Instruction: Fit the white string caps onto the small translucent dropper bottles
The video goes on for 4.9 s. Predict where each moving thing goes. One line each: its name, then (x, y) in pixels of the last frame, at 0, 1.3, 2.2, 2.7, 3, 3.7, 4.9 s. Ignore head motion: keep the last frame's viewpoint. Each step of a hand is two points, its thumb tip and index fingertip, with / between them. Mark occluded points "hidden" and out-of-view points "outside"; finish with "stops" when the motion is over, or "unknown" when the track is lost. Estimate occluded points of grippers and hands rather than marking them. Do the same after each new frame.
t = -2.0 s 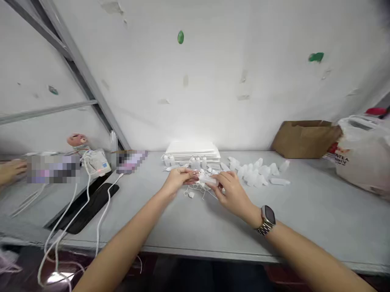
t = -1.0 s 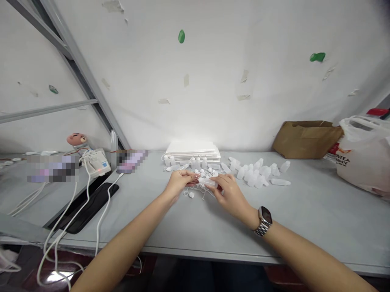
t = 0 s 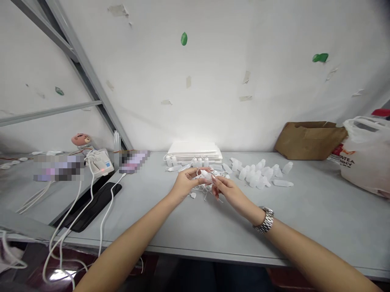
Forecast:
small translucent dropper bottle: (205, 177) (162, 161) (165, 164) stops
small translucent dropper bottle: hidden hidden (240, 172) (228, 169) (220, 180) (212, 179) (212, 180)
white string cap: (201, 174) (161, 158) stops
white string cap: hidden hidden hidden hidden (196, 181) (204, 175) (205, 176)
left hand: (209, 179)/(210, 172) (166, 160)/(163, 155) (201, 184)/(201, 180) (199, 188)/(198, 185) (198, 183)/(198, 186) (205, 174)/(203, 176) (207, 178)/(200, 174)
right hand: (212, 176)/(213, 191) (210, 180)/(202, 186) (240, 169)/(244, 171) (227, 169)/(233, 173) (216, 180)/(217, 180) (209, 185)/(215, 194) (209, 185)/(214, 188)

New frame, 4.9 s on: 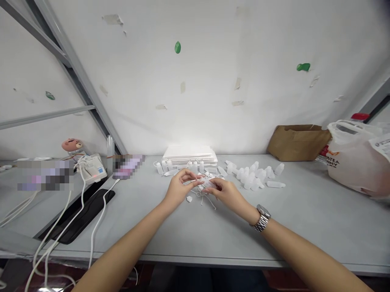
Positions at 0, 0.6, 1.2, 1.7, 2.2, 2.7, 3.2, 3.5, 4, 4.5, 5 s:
small translucent dropper bottle: (207, 183) (206, 185) (206, 186) (206, 185) (207, 188) (216, 173) (214, 175) (213, 176) (208, 183) stops
white string cap: (200, 180) (200, 181) (200, 182) (200, 181) (201, 184) (189, 176) hidden hidden hidden hidden hidden
white string cap: hidden hidden hidden hidden hidden hidden (197, 185) (191, 175) (199, 176) stops
left hand: (202, 181)/(195, 178) (203, 184)/(201, 176) (205, 186)/(206, 181) (205, 185)/(208, 177) (205, 185)/(207, 184) (194, 173)/(194, 175) (199, 188)/(201, 187) (191, 176)/(193, 166) (197, 176)/(198, 174) (197, 175)/(197, 174) (201, 178)/(199, 176)
right hand: (204, 188)/(209, 192) (203, 190)/(206, 189) (204, 191)/(203, 187) (203, 190)/(209, 197) (203, 192)/(212, 200) (211, 177)/(209, 179) (210, 180)/(212, 184) (210, 179)/(212, 185) (204, 188)/(206, 191) (203, 190)/(203, 188) (205, 189)/(206, 188)

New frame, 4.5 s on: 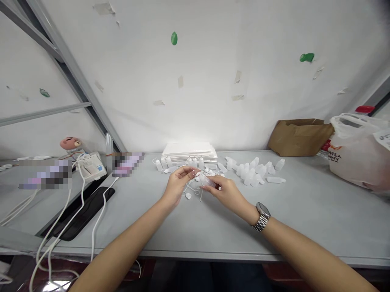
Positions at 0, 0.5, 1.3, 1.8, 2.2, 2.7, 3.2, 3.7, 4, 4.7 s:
right hand: (202, 186)/(202, 185) (205, 186)/(206, 184) (202, 188)/(205, 192) (203, 185)/(208, 182) (203, 185)/(208, 185) (204, 181)/(204, 181) (205, 178)/(202, 189) (206, 184)/(206, 191) (202, 182)/(202, 182) (211, 173)/(206, 181)

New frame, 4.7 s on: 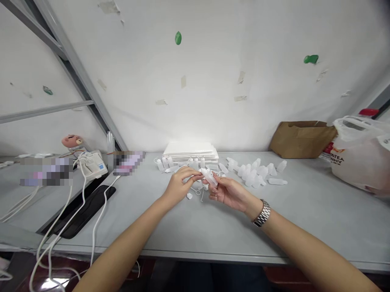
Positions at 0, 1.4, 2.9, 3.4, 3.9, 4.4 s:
small translucent dropper bottle: (211, 179) (211, 177) (204, 185) (211, 176) (211, 177) (207, 177)
left hand: (198, 176)/(203, 176) (194, 169)/(203, 173) (201, 178)/(206, 180) (203, 175)/(206, 187) (204, 177)/(204, 188) (206, 181)/(205, 191)
right hand: (213, 174)/(207, 181) (216, 180)/(211, 173) (203, 186)/(201, 190) (210, 179)/(211, 178) (211, 183)/(209, 176) (211, 182)/(207, 176)

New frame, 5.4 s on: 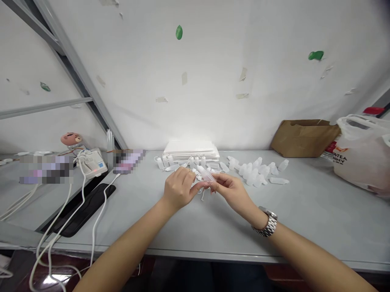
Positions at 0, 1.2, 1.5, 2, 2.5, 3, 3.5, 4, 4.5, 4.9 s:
small translucent dropper bottle: (207, 176) (208, 176) (211, 177) (206, 185) (206, 180) (211, 171) (213, 169) (211, 171) (209, 177) (208, 177)
white string cap: (200, 169) (205, 169) (209, 168) (206, 177) (206, 172) (207, 165) (205, 165) (204, 168) (200, 172) (200, 173)
left hand: (204, 181)/(195, 182) (207, 186)/(201, 192) (196, 171)/(200, 175) (207, 174)/(214, 178) (212, 184)/(217, 177) (200, 172)/(194, 156) (198, 173)/(202, 172) (189, 162)/(193, 162) (190, 163)/(194, 166) (192, 165)/(194, 165)
right hand: (208, 182)/(205, 183) (208, 185)/(208, 189) (210, 184)/(204, 187) (203, 190)/(202, 197) (203, 190)/(204, 197) (210, 177)/(208, 182) (213, 174)/(213, 166) (213, 176)/(211, 167) (210, 182)/(208, 174) (209, 183)/(207, 175)

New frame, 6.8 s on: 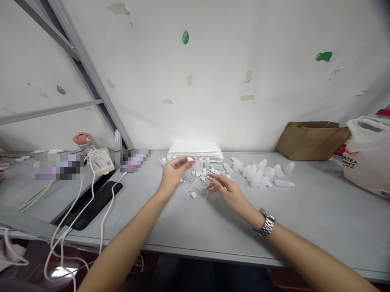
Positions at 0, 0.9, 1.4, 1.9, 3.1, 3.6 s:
small translucent dropper bottle: (181, 161) (158, 167) stops
small translucent dropper bottle: hidden hidden hidden (251, 173) (217, 189) (211, 185)
white string cap: (190, 160) (157, 162) stops
white string cap: hidden hidden hidden (205, 183) (201, 173) (206, 176)
left hand: (193, 161)/(192, 159) (157, 164)/(147, 157) (198, 179)/(199, 174) (209, 187)/(207, 183) (199, 170)/(200, 171) (206, 173)/(209, 173)
right hand: (211, 179)/(206, 177) (213, 180)/(208, 180) (230, 178)/(225, 175) (254, 168)/(254, 170) (215, 192)/(216, 191) (207, 190)/(214, 193)

